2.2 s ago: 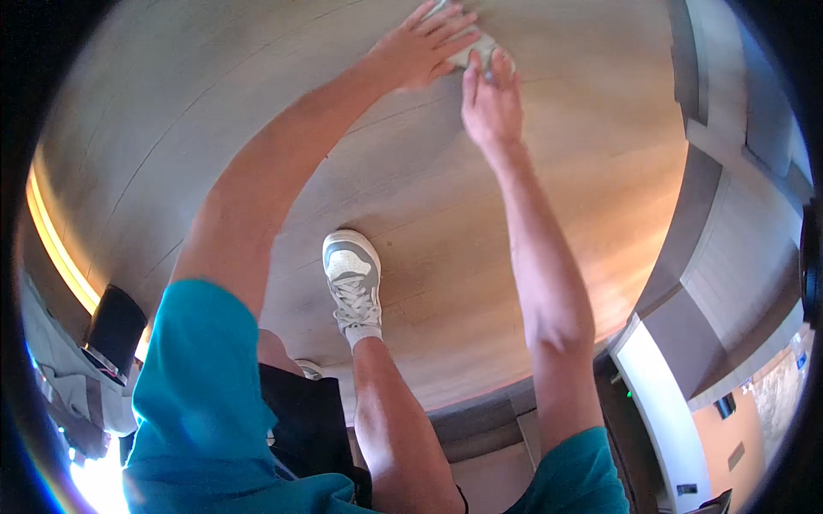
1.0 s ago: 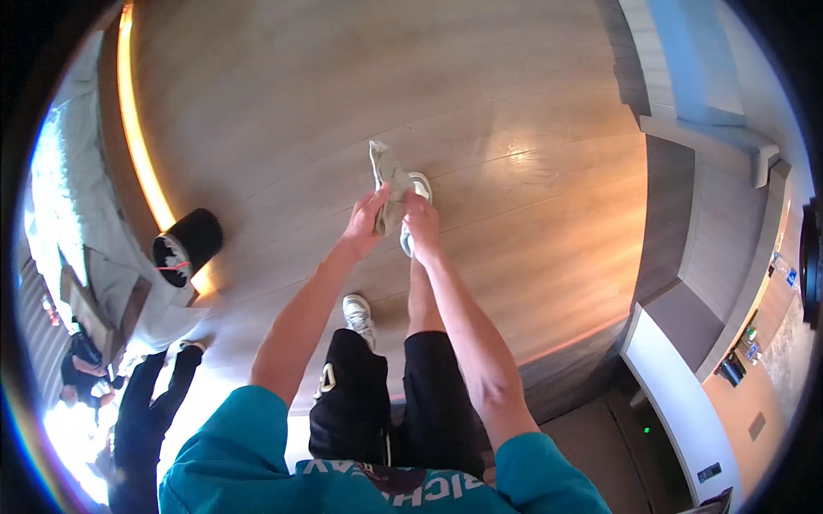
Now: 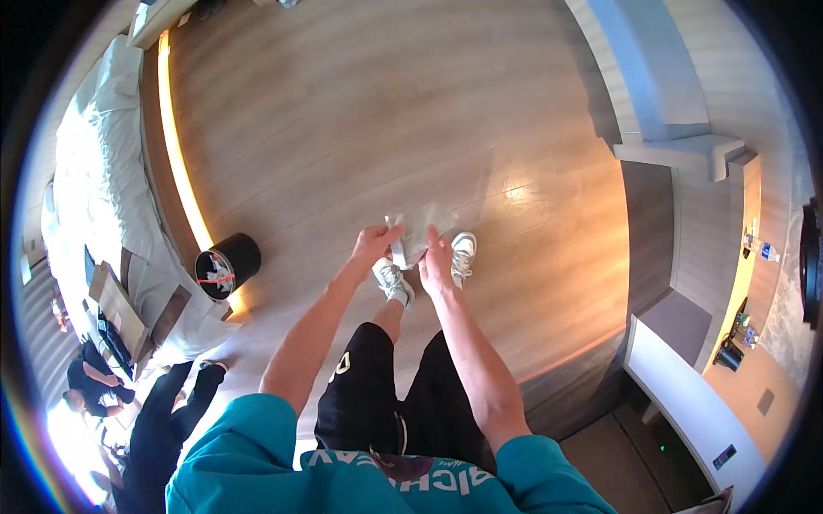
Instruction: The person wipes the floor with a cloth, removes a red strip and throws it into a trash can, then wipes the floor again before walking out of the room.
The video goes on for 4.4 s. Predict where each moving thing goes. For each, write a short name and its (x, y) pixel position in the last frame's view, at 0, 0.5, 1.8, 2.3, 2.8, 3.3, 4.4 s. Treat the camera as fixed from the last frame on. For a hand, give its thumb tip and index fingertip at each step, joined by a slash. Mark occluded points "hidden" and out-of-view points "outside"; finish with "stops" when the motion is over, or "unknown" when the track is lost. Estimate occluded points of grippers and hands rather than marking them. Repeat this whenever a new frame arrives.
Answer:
white cleaning cloth: (417, 234) (435, 239) (519, 247) (504, 238) (501, 244) (518, 236) (502, 186)
left hand: (401, 230)/(397, 240) (419, 239)/(406, 243) (505, 239)/(494, 235) (488, 231)/(478, 227) (486, 240)/(475, 235) (504, 235)/(493, 214) (486, 206)/(495, 189)
right hand: (432, 225)/(423, 232) (450, 238)/(460, 249) (528, 254)/(532, 248) (517, 244)/(523, 248) (513, 249)/(516, 250) (524, 243)/(523, 243) (494, 200)/(498, 189)

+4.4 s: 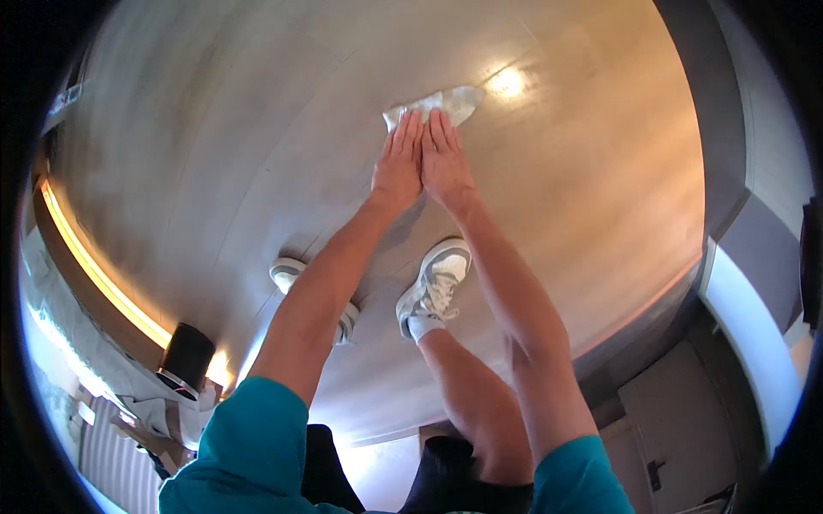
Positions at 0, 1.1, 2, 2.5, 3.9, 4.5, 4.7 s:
white cleaning cloth: (432, 107) (411, 101) (440, 187) (371, 321) (312, 461) (315, 454) (298, 448)
left hand: (418, 161)/(420, 121) (396, 146)/(396, 106) (399, 211)/(420, 189) (333, 361)/(354, 327) (281, 470)/(288, 446) (289, 467)/(283, 449) (273, 453)/(270, 436)
right hand: (424, 146)/(426, 118) (400, 142)/(399, 110) (415, 225)/(423, 194) (404, 349)/(395, 309) (360, 468)/(352, 449) (353, 453)/(353, 435) (330, 454)/(335, 437)

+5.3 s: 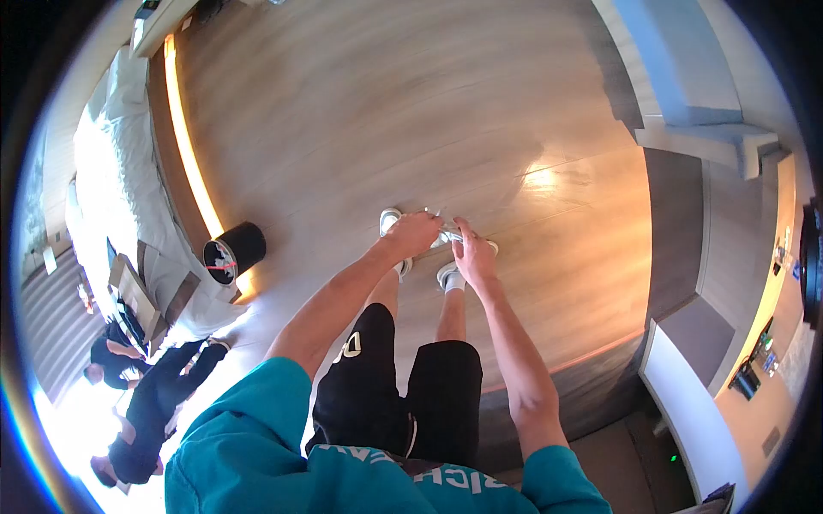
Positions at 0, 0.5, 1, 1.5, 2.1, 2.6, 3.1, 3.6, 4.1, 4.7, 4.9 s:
white cleaning cloth: (445, 233) (390, 223) (349, 207) (358, 231) (324, 281) (336, 209) (320, 137) (335, 201) (289, 147) (336, 179) (315, 125)
left hand: (432, 235)/(430, 232) (379, 230)/(379, 224) (343, 216)/(342, 211) (357, 239)/(358, 226) (326, 295)/(326, 276) (337, 233)/(335, 216) (325, 156)/(318, 141) (339, 226)/(333, 210) (296, 164)/(288, 151) (343, 196)/(335, 178) (324, 145)/(316, 129)
right hand: (454, 241)/(457, 223) (399, 226)/(397, 216) (359, 207)/(358, 199) (369, 223)/(365, 218) (339, 283)/(336, 275) (349, 225)/(343, 217) (324, 159)/(324, 147) (337, 229)/(335, 217) (295, 167)/(291, 159) (343, 201)/(338, 190) (320, 145)/(317, 137)

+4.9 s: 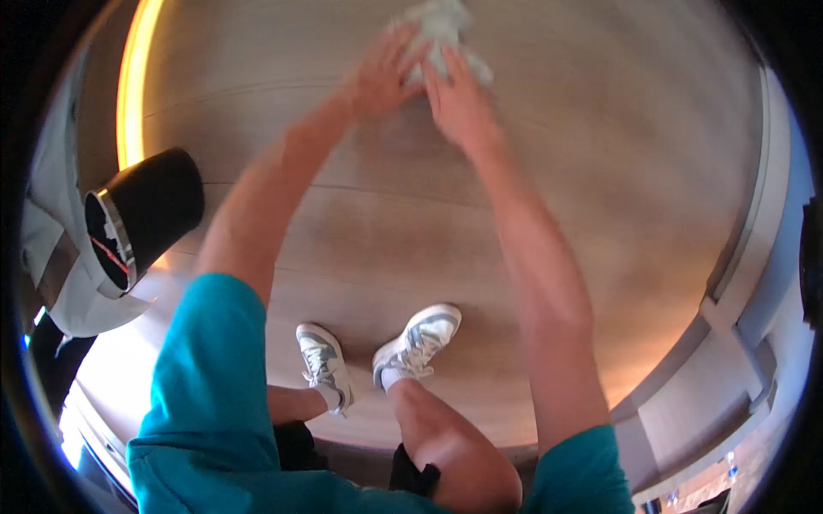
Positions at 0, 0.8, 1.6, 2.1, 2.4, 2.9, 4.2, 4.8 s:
white cleaning cloth: (438, 39) (311, 181) (324, 255) outside hidden hidden outside outside
left hand: (424, 89)/(429, 47) (313, 230)/(301, 190) (338, 290)/(317, 256) outside/(330, 500) unknown
right hand: (425, 87)/(423, 64) (317, 231)/(314, 207) (342, 298)/(337, 278) outside unknown

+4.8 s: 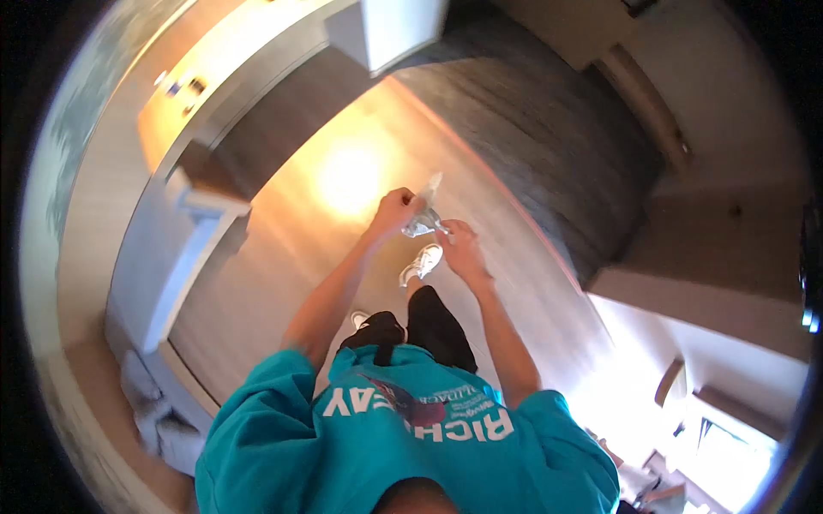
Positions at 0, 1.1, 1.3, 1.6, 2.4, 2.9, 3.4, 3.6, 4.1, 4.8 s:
white cleaning cloth: (423, 212) (596, 118) (614, 111) (623, 95) (606, 39) outside outside outside outside outside
left hand: (422, 201)/(414, 206) (600, 112)/(590, 108) (614, 103)/(607, 101) (621, 87)/(615, 86) (600, 31)/(594, 33) outside outside outside outside outside
right hand: (439, 228)/(445, 222) (604, 133)/(602, 136) (621, 123)/(620, 125) (629, 107)/(628, 110) (617, 47)/(616, 52) outside/(574, 0) outside outside outside outside

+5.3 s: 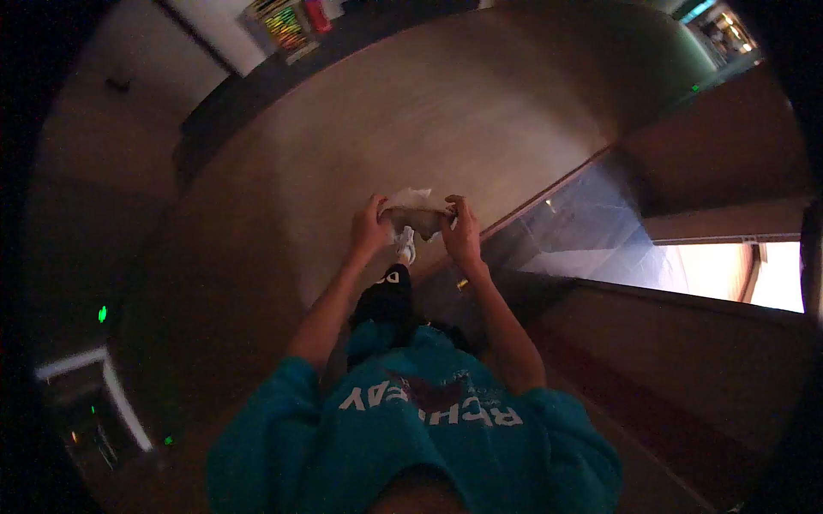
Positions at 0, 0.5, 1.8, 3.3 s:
white cleaning cloth: (414, 216) (478, 58) (614, 19) outside
left hand: (388, 210)/(385, 199) (461, 43)/(472, 40) (608, 16)/(612, 19) outside
right hand: (442, 215)/(448, 205) (491, 79)/(501, 79) (620, 22)/(619, 22) outside

